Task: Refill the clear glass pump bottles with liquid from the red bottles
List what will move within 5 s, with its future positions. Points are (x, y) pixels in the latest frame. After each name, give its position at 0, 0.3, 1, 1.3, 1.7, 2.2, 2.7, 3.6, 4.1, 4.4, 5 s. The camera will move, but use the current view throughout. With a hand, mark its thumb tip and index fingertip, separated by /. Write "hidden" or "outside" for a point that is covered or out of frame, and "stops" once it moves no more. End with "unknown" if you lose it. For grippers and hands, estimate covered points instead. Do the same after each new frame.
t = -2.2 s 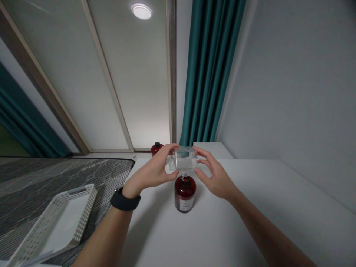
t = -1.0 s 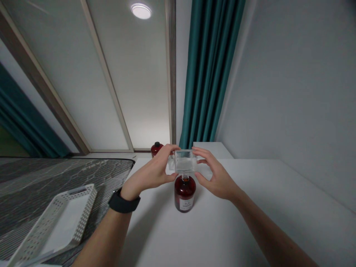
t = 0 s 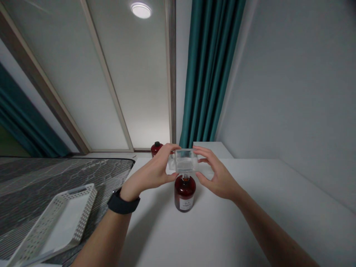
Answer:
clear square glass bottle: (185, 162) (185, 161) (185, 161) (185, 161) (185, 161) (185, 161) (186, 161) (179, 153) stops
left hand: (179, 173)/(182, 150) (179, 173)/(182, 150) (178, 171)/(182, 151) (178, 172)/(183, 151) (178, 171)/(184, 151) (177, 171)/(183, 151) (179, 172)/(183, 151) (175, 162)/(173, 143) stops
right hand: (197, 172)/(192, 152) (197, 172)/(192, 152) (197, 173)/(192, 152) (197, 173)/(192, 152) (198, 173)/(192, 152) (198, 173)/(193, 153) (198, 173)/(192, 153) (190, 184)/(184, 171) (185, 192)/(180, 175) (179, 188)/(182, 175) (186, 194)/(184, 169)

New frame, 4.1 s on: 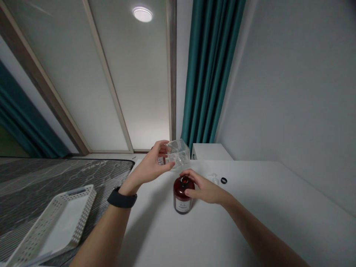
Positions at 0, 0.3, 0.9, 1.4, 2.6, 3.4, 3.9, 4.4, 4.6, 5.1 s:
clear square glass bottle: (178, 154) (178, 153) (179, 153) (183, 157) (184, 158) stops
left hand: (174, 162)/(171, 144) (174, 161)/(171, 144) (175, 162)/(171, 145) (178, 167)/(178, 147) (177, 169)/(183, 148) (178, 169)/(184, 149) stops
right hand: (184, 193)/(179, 176) (178, 189)/(181, 177) (185, 195)/(183, 171) (193, 166)/(192, 151) (196, 168)/(193, 148) (196, 169)/(195, 146) (195, 169)/(194, 146) (197, 168)/(194, 146) (198, 167)/(195, 146) (199, 167)/(194, 149)

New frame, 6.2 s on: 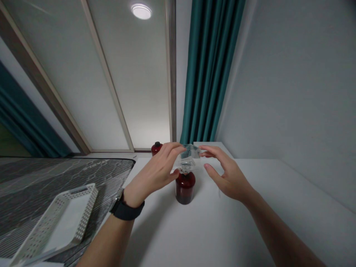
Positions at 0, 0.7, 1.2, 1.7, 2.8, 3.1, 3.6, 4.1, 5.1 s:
clear square glass bottle: (188, 157) (189, 159) (184, 153) (170, 167) (179, 191) (185, 194) (184, 193) (187, 195) (186, 196)
left hand: (177, 167)/(188, 151) (179, 170)/(188, 151) (178, 166)/(178, 143) (160, 171)/(160, 161) (172, 192)/(171, 181) (176, 194)/(176, 190) (176, 198)/(175, 181) (179, 200)/(177, 184) (179, 202)/(178, 185)
right hand: (206, 164)/(199, 148) (206, 164)/(199, 148) (206, 164)/(203, 143) (192, 175)/(188, 155) (197, 166)/(203, 154) (200, 192)/(194, 183) (209, 186)/(201, 181) (222, 178)/(217, 173) (215, 179)/(216, 180)

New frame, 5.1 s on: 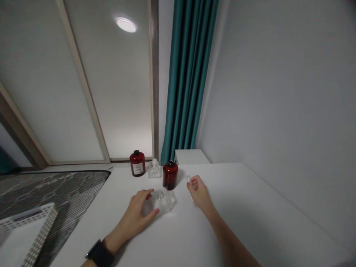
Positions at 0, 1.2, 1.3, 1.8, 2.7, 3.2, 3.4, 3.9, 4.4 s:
clear square glass bottle: (162, 202) (164, 211) stops
clear pump head with tube: (190, 181) (168, 195) (166, 196) stops
left hand: (155, 208)/(155, 192) (162, 222)/(163, 200) stops
right hand: (189, 183)/(190, 184) (171, 201)/(172, 198) (169, 203)/(170, 196) (169, 206)/(169, 190) (168, 205)/(165, 194) (168, 206)/(167, 188) (168, 206)/(167, 187) (168, 210)/(168, 184) (168, 210)/(169, 184)

